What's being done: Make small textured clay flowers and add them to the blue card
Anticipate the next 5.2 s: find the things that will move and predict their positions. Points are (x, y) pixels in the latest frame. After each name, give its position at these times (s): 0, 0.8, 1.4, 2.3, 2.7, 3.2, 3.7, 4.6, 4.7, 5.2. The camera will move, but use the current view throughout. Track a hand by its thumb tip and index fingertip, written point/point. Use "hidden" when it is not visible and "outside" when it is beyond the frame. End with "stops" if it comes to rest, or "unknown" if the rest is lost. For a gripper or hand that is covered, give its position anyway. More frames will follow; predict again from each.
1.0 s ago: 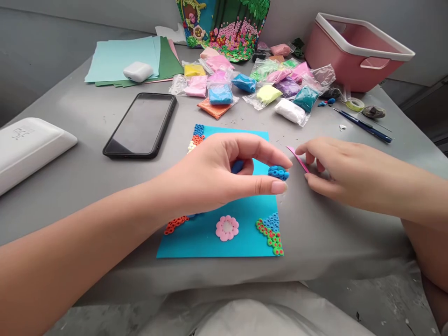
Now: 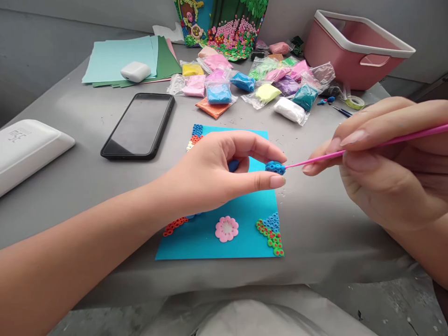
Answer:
textured blue clay flower: (275, 168) (270, 177) (256, 187) (256, 187) (256, 187) (256, 187) (256, 187) (268, 160) (267, 160) (274, 171)
pink sculpting tool: (371, 149) (379, 133) (293, 161) (303, 156) stops
small lump of blue clay: (233, 165) (233, 167) hidden hidden (288, 160) (285, 157) (236, 160) (237, 152) (237, 151) (243, 158)
left hand: (287, 180)/(279, 166) (276, 186)/(276, 176) (246, 160)/(267, 164) (303, 177)/(293, 144) (296, 162)/(291, 146) (286, 154)/(293, 145) (268, 168)/(258, 169) (275, 172)/(273, 158) (275, 173)/(273, 159) (277, 179)/(279, 173)
right hand: (341, 146)/(345, 140) (348, 140)/(357, 136) (290, 160)/(289, 155) (283, 173)/(278, 177) (292, 160)/(281, 168) (309, 148)/(299, 151) (289, 151)/(284, 154) (292, 154)/(287, 148) (288, 162)/(283, 158) (285, 173)/(267, 179)

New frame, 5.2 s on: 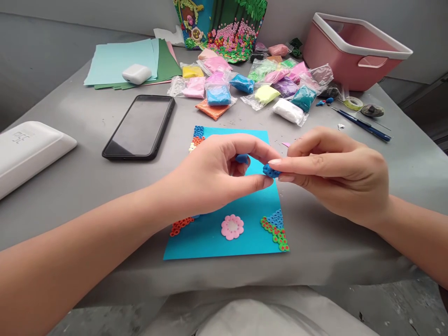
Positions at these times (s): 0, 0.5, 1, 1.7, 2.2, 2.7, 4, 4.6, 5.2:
textured blue clay flower: (272, 171) (274, 165) (268, 156) (271, 160) (272, 164) (273, 166) (256, 179) stops
pink sculpting tool: (301, 158) (301, 158) (300, 160) (340, 113) (364, 120) (363, 119) (294, 161) stops
small lump of blue clay: (242, 159) (241, 157) (237, 153) (241, 158) (242, 161) (243, 164) hidden hidden (279, 151)
left hand: (275, 179)/(277, 173) (280, 177)/(278, 165) (275, 167)/(274, 153) (274, 168)/(276, 155) (277, 171)/(281, 159) (278, 173)/(282, 163) (254, 160)/(261, 157) (289, 175)/(288, 142) (285, 155)/(282, 142)
right hand: (282, 173)/(264, 179) (285, 169)/(262, 160) (304, 172)/(291, 157) (314, 142)/(315, 141) (331, 127)/(340, 117) (330, 132)/(334, 125) (294, 151)/(287, 148) (285, 171)/(272, 177) (317, 144)/(303, 156)

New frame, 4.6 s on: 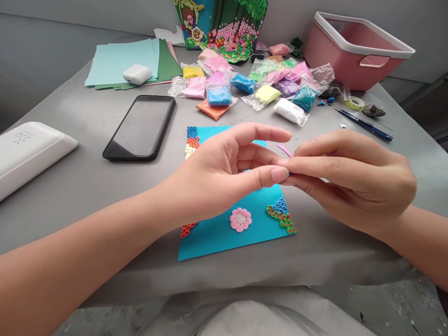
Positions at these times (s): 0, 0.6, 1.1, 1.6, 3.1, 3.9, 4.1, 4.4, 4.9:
textured blue clay flower: (257, 180) (257, 180) (257, 180) (257, 180) (273, 168) (280, 177) (282, 182) (281, 181) (277, 173)
small lump of blue clay: hidden (281, 153) (289, 170) hidden (230, 159) (236, 166) (236, 167) (236, 167) (235, 164)
left hand: (291, 177)/(290, 143) (287, 157)/(284, 144) (295, 173)/(293, 159) (249, 144)/(250, 157) (284, 179)/(282, 165) (297, 194)/(289, 169) (298, 205)/(284, 180) (291, 201)/(284, 177) (286, 189)/(283, 171)
right hand: (286, 172)/(274, 179) (320, 146)/(305, 158) (302, 163)/(290, 170) (302, 141)/(300, 148) (295, 165)/(291, 166) (291, 186)/(278, 183) (291, 185)/(275, 188) (284, 189)/(273, 177) (294, 160)/(286, 146)

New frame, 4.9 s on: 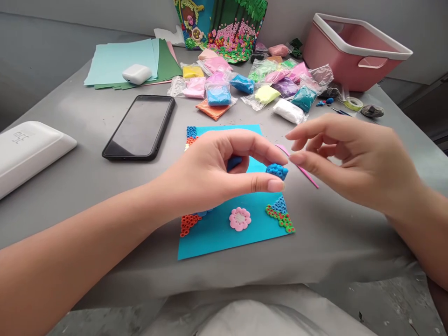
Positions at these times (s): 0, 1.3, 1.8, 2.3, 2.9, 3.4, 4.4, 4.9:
textured blue clay flower: (277, 172) (276, 168) (275, 171) (255, 180) (253, 178) (253, 178) (258, 169) (257, 175)
pink sculpting tool: (298, 165) (363, 170) (365, 172) (312, 137) (288, 159) hidden hidden (285, 162)
small lump of blue clay: (234, 162) (235, 163) (235, 164) hidden hidden hidden hidden (263, 155)
left hand: (285, 187)/(282, 170) (286, 179)/(285, 164) (287, 182)/(285, 168) (260, 184)/(261, 181) (238, 152)/(255, 150) (255, 138)/(256, 137) (264, 151)/(255, 140) (287, 165)/(267, 142)
right hand: (294, 159)/(286, 145) (313, 169)/(321, 182) (308, 176)/(304, 192) (291, 143)/(311, 166) (282, 158)/(306, 166) (259, 187)/(252, 176) (259, 176)/(255, 166) (268, 164)/(263, 155)

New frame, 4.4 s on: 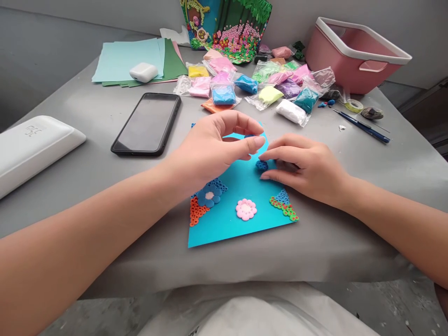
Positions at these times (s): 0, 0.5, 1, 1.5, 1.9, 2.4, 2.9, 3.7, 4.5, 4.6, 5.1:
textured blue clay flower: (262, 166) (262, 171) (262, 171) (262, 171) (262, 171) (265, 174) (290, 168) (292, 175) (289, 166) (288, 167) (285, 168)
pink sculpting tool: hidden (289, 159) (289, 159) (289, 159) (289, 159) (289, 159) hidden hidden (301, 144) (365, 113) (373, 134)
small lump of blue clay: hidden (268, 151) (263, 146) (258, 140) (234, 148) (241, 151) (249, 155) (248, 160) (246, 152) (246, 155) hidden
left hand: (269, 149)/(260, 138) (291, 161)/(272, 140) (298, 161)/(285, 147) (283, 117)/(271, 140) (257, 133)/(258, 140) (267, 179)/(266, 174) (284, 181)/(288, 169) (288, 192)/(294, 187) (292, 183)/(293, 170) (293, 182)/(295, 172) (290, 180)/(294, 174)
right hand: (263, 172)/(259, 163) (273, 161)/(268, 151) (284, 163)/(277, 166) (311, 135)/(309, 161) (292, 145)/(281, 151) (291, 150)/(286, 152) (300, 179)/(290, 174) (294, 193)/(277, 181) (309, 159)/(304, 155) (314, 146)/(318, 145) (336, 145)/(344, 133)

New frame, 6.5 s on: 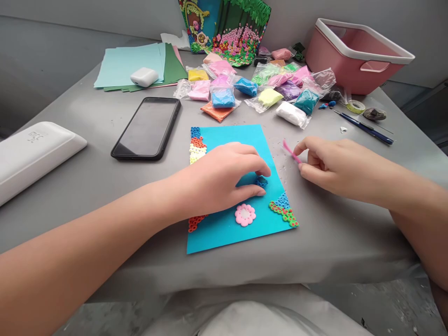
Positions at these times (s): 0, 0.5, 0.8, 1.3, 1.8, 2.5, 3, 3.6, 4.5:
textured blue clay flower: (260, 183) (258, 186) (258, 186) (258, 186) (258, 186) (258, 186) (258, 186) (259, 186) (275, 169)
pink sculpting tool: (295, 157) (303, 165) stops
small lump of blue clay: hidden hidden hidden (291, 168) (291, 168) (291, 168) (256, 149) hidden hidden
left hand: (261, 185)/(266, 180) (259, 156)/(278, 151) (295, 176)/(285, 145) (296, 172)/(284, 160) (304, 188)/(281, 153) (303, 172)/(287, 150) (272, 135)/(263, 138) (267, 180)/(261, 172) (290, 176)/(283, 170)
right hand: (300, 167)/(297, 162) (301, 148)/(295, 150) (279, 177)/(276, 175) (293, 164)/(289, 175) (281, 178)/(282, 175) (295, 171)/(282, 173) (330, 132)/(325, 153) (293, 158)/(288, 165) (311, 158)/(303, 157)

